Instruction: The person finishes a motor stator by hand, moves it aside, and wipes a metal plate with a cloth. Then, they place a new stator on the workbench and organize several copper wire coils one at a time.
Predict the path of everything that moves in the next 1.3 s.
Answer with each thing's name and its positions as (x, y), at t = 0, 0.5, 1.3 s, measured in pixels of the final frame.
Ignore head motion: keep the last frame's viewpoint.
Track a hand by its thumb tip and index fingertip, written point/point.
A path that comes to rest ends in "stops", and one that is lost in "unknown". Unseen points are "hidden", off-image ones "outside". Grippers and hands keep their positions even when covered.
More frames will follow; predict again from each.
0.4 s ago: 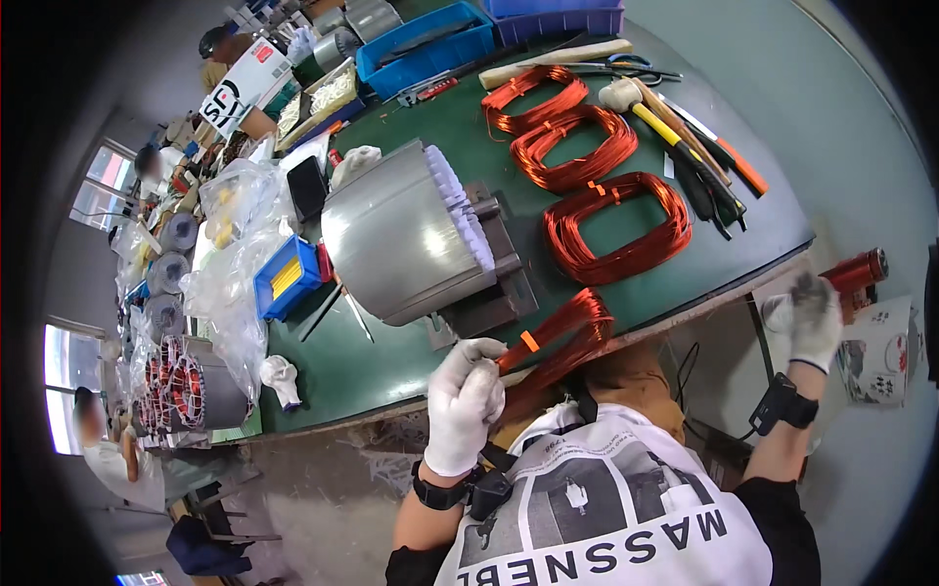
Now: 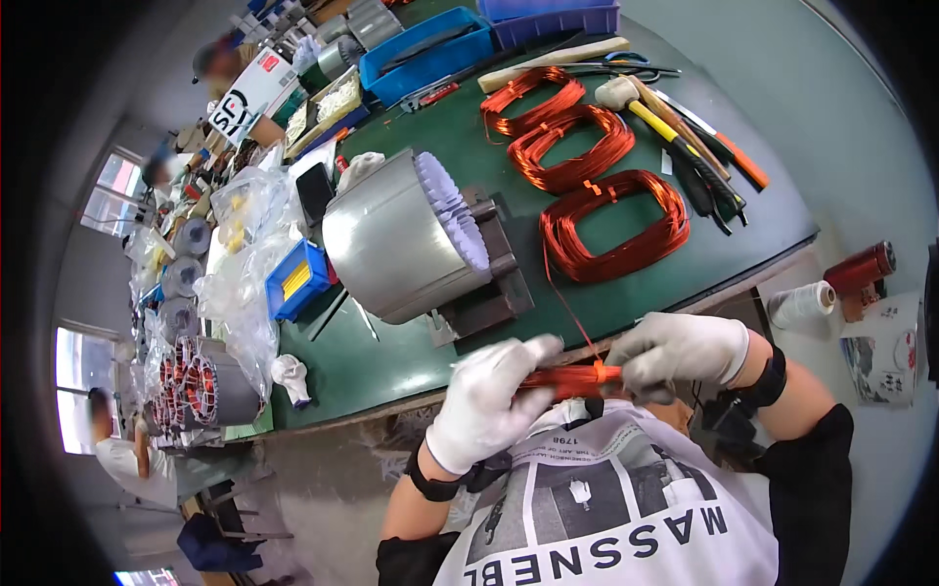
copper wire coil: (575, 381) (610, 356) (578, 348)
left hand: (544, 390)/(552, 346) (596, 365)/(605, 326) (549, 338)/(562, 299)
right hand: (618, 381)/(613, 388) (612, 367)/(610, 378) (589, 358)/(588, 373)

